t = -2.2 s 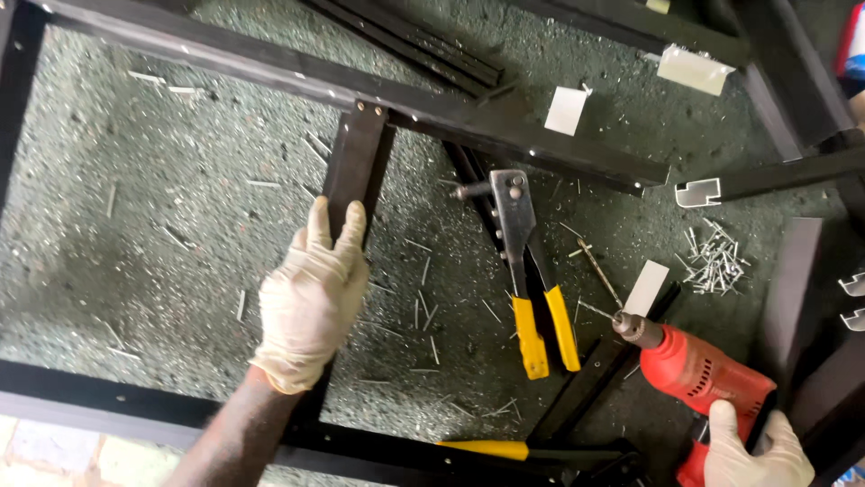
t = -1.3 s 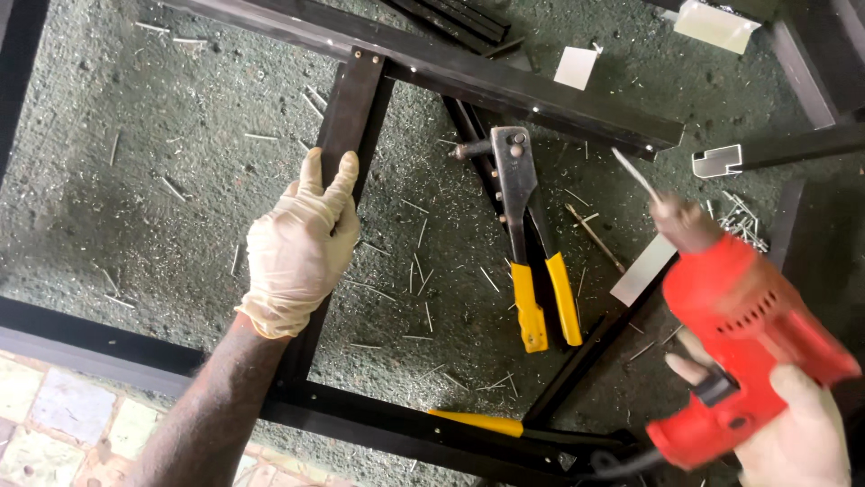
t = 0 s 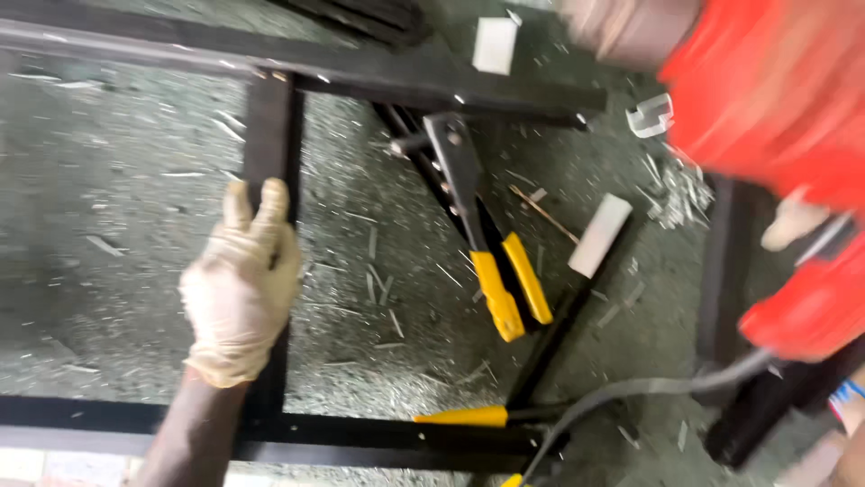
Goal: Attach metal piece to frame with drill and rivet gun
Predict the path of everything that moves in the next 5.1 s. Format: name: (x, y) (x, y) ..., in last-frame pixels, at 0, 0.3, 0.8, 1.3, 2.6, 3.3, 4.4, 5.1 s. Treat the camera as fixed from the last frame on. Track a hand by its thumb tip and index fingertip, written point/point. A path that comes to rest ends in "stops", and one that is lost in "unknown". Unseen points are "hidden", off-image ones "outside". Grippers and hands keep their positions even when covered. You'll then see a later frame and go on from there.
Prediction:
red electric drill: (777, 122) (551, 201) (501, 179) stops
right hand: (510, 82)/(439, 16) (574, 214)/(551, 177) (509, 183)/(496, 162) (516, 182)/(500, 160) (519, 177)/(500, 158) (515, 178)/(497, 164) stops

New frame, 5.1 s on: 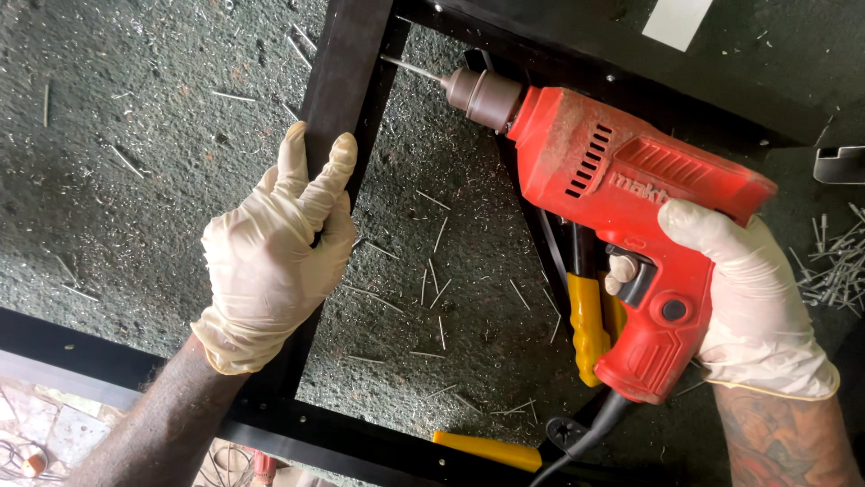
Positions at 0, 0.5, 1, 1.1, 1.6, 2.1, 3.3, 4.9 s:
red electric drill: (638, 196) (634, 197) (635, 197) (636, 197) (635, 196) (664, 227) (752, 384) (752, 384)
yellow-handled rivet gun: (587, 271) (587, 271) (587, 271) (587, 271) (587, 271) (587, 271) (571, 213) hidden
thin black metal strip: (345, 207) (347, 213) (348, 209) (348, 209) (346, 208) (343, 214) (322, 212) (313, 214)
left hand: (330, 192)/(350, 141) (330, 196)/(350, 141) (328, 191)/(349, 140) (328, 188)/(348, 139) (328, 185)/(348, 138) (334, 186)/(347, 131) (331, 182)/(350, 112) (846, 264)/(834, 270)
right hand: (677, 209)/(642, 176) (674, 211)/(637, 177) (673, 211)/(641, 177) (674, 211)/(641, 178) (669, 211)/(644, 176) (715, 242)/(666, 217) (527, 306)/(621, 260) unknown

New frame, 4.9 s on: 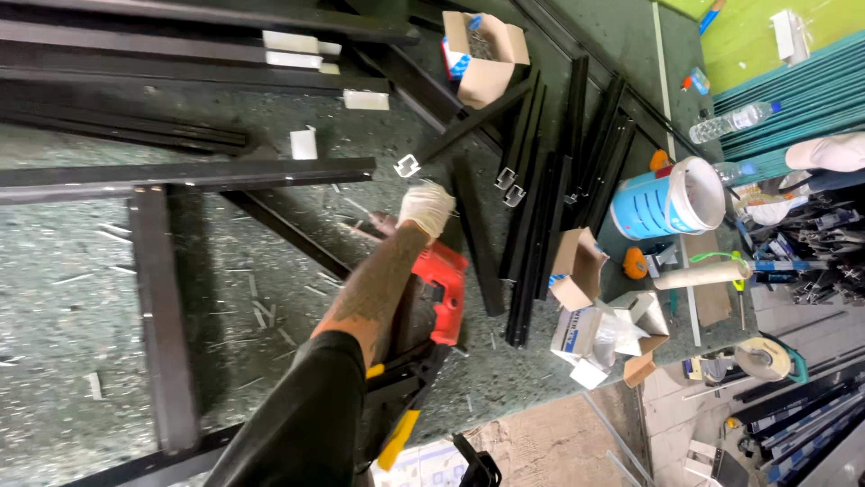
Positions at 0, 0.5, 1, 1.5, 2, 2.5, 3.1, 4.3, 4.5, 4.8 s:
yellow-handled rivet gun: hidden hidden hidden (482, 381) (449, 384) (387, 395) (331, 336) (346, 343) stops
small silver rivet: hidden (444, 190) (445, 235) (448, 303) (395, 309) (330, 336) (289, 275) (305, 271) (305, 271) (293, 272)
left hand: (438, 204)/(439, 208) (457, 192)/(455, 188) (448, 199)/(452, 203) (418, 274)/(425, 290) (372, 292)/(375, 304) (318, 318)/(335, 325) (194, 300)/(182, 283) (189, 300)/(135, 287) (198, 322)/(92, 309) (190, 312)/(123, 295)

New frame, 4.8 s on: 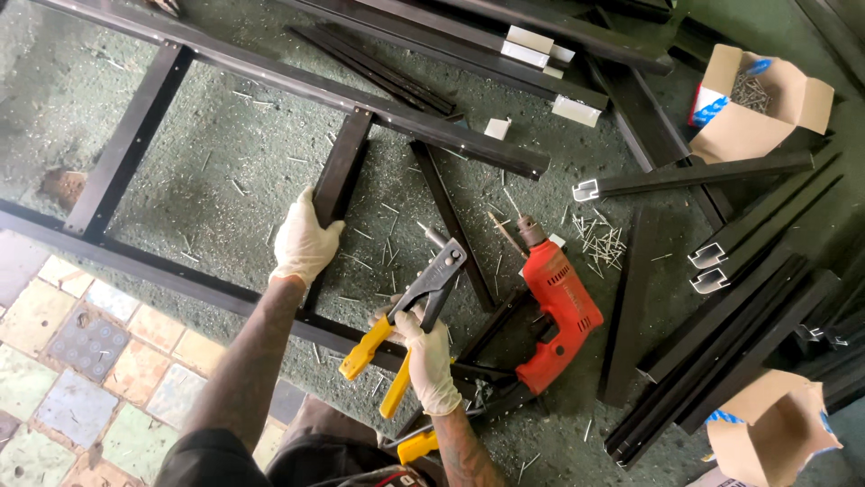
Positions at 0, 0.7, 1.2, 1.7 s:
thin black metal strip: (338, 223) (338, 233) (363, 209) (341, 214)
left hand: (341, 222)/(310, 185) (314, 283)/(316, 278) (353, 245)/(357, 212) (336, 250)/(337, 230)

